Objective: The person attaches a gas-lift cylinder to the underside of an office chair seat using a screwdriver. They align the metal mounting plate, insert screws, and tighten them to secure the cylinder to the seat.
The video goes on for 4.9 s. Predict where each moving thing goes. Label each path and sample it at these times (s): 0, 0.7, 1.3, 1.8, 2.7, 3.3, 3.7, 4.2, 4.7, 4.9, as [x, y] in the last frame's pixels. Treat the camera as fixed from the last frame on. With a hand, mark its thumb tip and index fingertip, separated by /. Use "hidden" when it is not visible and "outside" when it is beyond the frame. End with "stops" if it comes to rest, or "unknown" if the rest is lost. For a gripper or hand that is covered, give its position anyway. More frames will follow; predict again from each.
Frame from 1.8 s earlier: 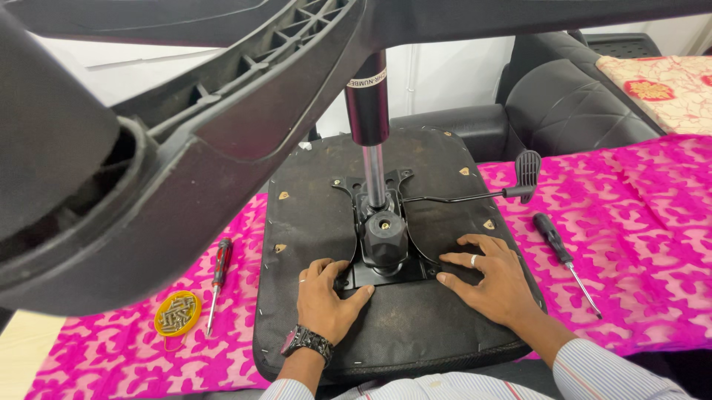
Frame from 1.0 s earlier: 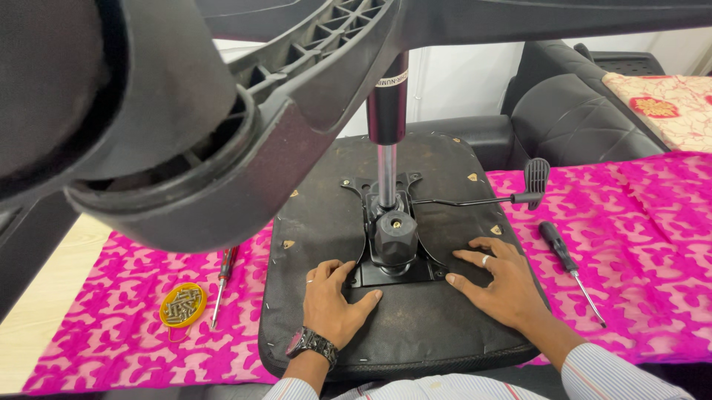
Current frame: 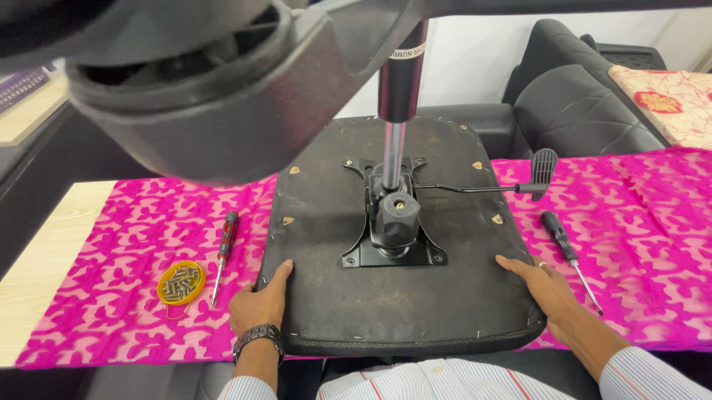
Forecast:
upside-down black office chair: [394, 227] [392, 227] [385, 233] stops
small metal screw: hidden hidden hidden hidden hidden hidden [326, 280] [352, 266] [355, 280] [354, 276]
left hand: [291, 265]/[249, 289] [283, 282]/[250, 303] [278, 283]/[246, 301] [285, 294]/[251, 292] [214, 290]/[197, 284] [196, 271]/[202, 281] [320, 269]/[324, 286] [254, 249]/[250, 259] [233, 277]/[220, 272] [230, 265]/[221, 270]
right hand: [504, 260]/[519, 269] [484, 260]/[528, 273] [476, 270]/[509, 278] [427, 301]/[438, 267] [396, 295]/[416, 303] [383, 280]/[403, 291] [334, 289]/[331, 276] [361, 265]/[356, 260] [357, 284]/[358, 277] [354, 280]/[356, 272]

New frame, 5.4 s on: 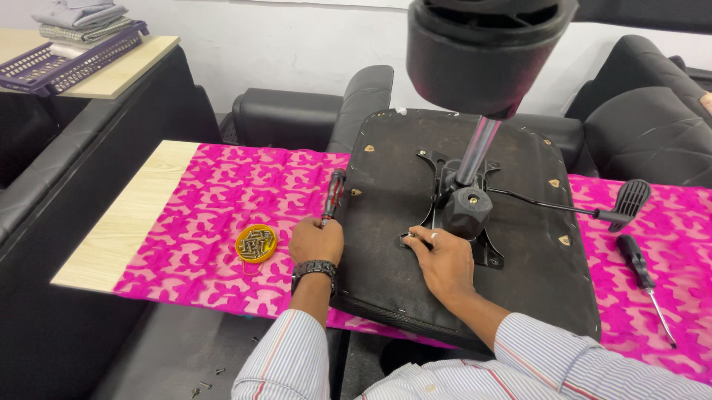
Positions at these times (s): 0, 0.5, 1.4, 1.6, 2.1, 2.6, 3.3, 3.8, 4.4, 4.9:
red and black screwdriver: [332, 204] [348, 215] [352, 219] [353, 219] [354, 220] [355, 221] [363, 213] [437, 179] [428, 178] [429, 179]
left hand: [330, 224]/[326, 228] [343, 237]/[339, 239] [344, 241]/[340, 237] [344, 241]/[340, 237] [346, 242]/[341, 240] [347, 243]/[341, 240] [358, 240]/[351, 236] [416, 246]/[403, 225] [415, 239]/[405, 234] [414, 237]/[404, 232]
right hand: [407, 239]/[411, 229] [409, 247]/[407, 234] [403, 241]/[410, 237] [401, 240]/[410, 239] [402, 245]/[409, 224] [403, 242]/[408, 235] [402, 244]/[417, 212] [433, 174]/[469, 127] [420, 175]/[445, 129] [423, 176]/[446, 135]

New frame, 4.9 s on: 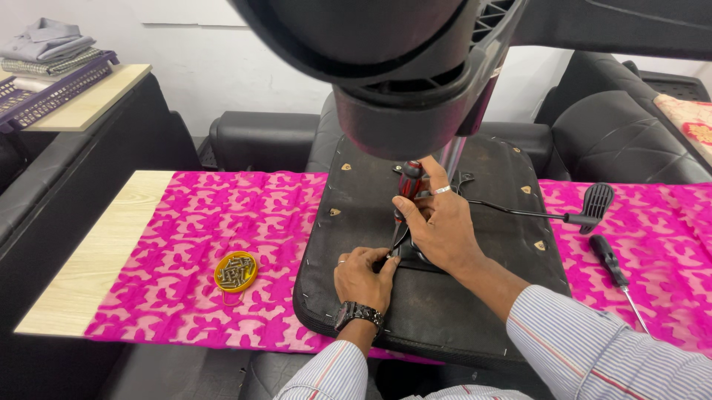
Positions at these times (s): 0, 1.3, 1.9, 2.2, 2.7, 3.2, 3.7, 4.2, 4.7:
upside-down black office chair: [434, 240] [434, 240] [434, 240] [434, 240] [434, 240] [434, 240] [434, 240] [431, 255] [416, 255]
right hand: [399, 200]/[418, 159] [390, 211]/[404, 163] [392, 207]/[410, 160] [400, 200]/[416, 160] [410, 208]/[426, 167] [409, 206]/[424, 164] [398, 208]/[417, 164] [485, 110]/[415, 103] [420, 89]/[390, 113]

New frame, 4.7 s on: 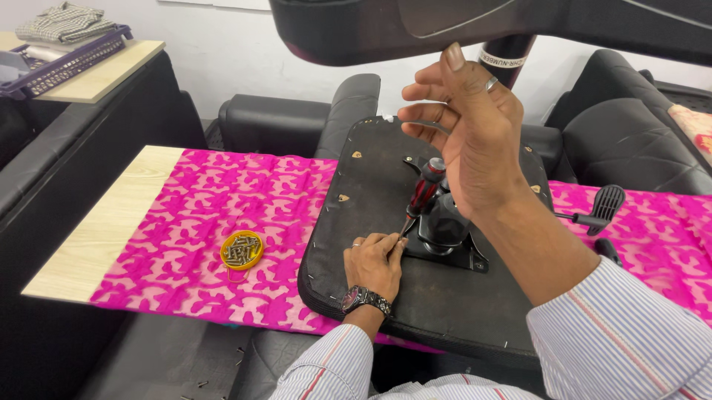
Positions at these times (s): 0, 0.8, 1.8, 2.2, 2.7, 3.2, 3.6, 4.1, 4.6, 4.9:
red and black screwdriver: [419, 200] [429, 193] [419, 192] [412, 195] [413, 193] [409, 193] [411, 192] [408, 190] stops
right hand: [460, 59]/[420, 88] [432, 147]/[459, 129] [415, 185]/[432, 143] [400, 193]/[421, 155] [404, 198]/[422, 153] [395, 206]/[417, 161] [398, 201]/[422, 159] [397, 198]/[419, 157] stops

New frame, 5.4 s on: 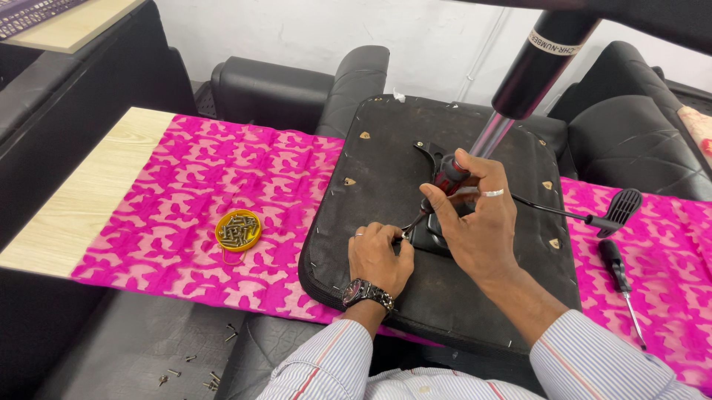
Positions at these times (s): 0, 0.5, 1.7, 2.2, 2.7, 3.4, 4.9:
left hand: [405, 242]/[400, 236] [405, 242]/[400, 236] [406, 240]/[401, 236] [407, 241]/[402, 237] [407, 241]/[401, 236] [407, 241]/[402, 221] [409, 242]/[401, 219]
right hand: [429, 192]/[460, 158] [434, 182]/[461, 153] [433, 189]/[461, 156] [442, 195]/[477, 161] [434, 188]/[467, 154] [434, 190]/[464, 157] [440, 190]/[466, 148]

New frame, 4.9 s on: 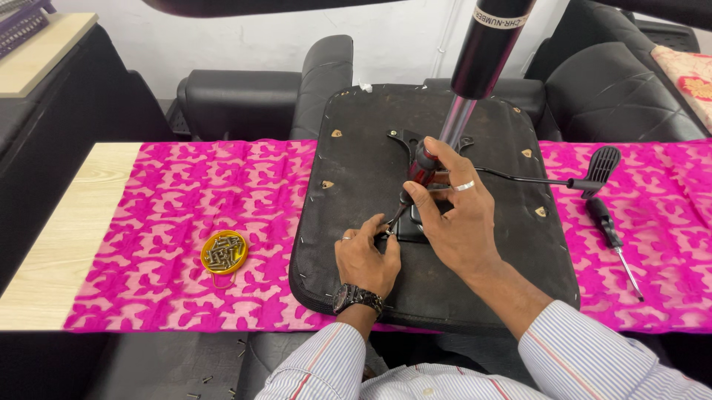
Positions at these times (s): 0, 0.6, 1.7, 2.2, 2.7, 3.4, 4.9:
right hand: [410, 186]/[428, 141] [414, 182]/[439, 137] [416, 180]/[444, 137] [414, 180]/[440, 139] [418, 183]/[443, 143] [415, 179]/[440, 142] [417, 180]/[439, 133]

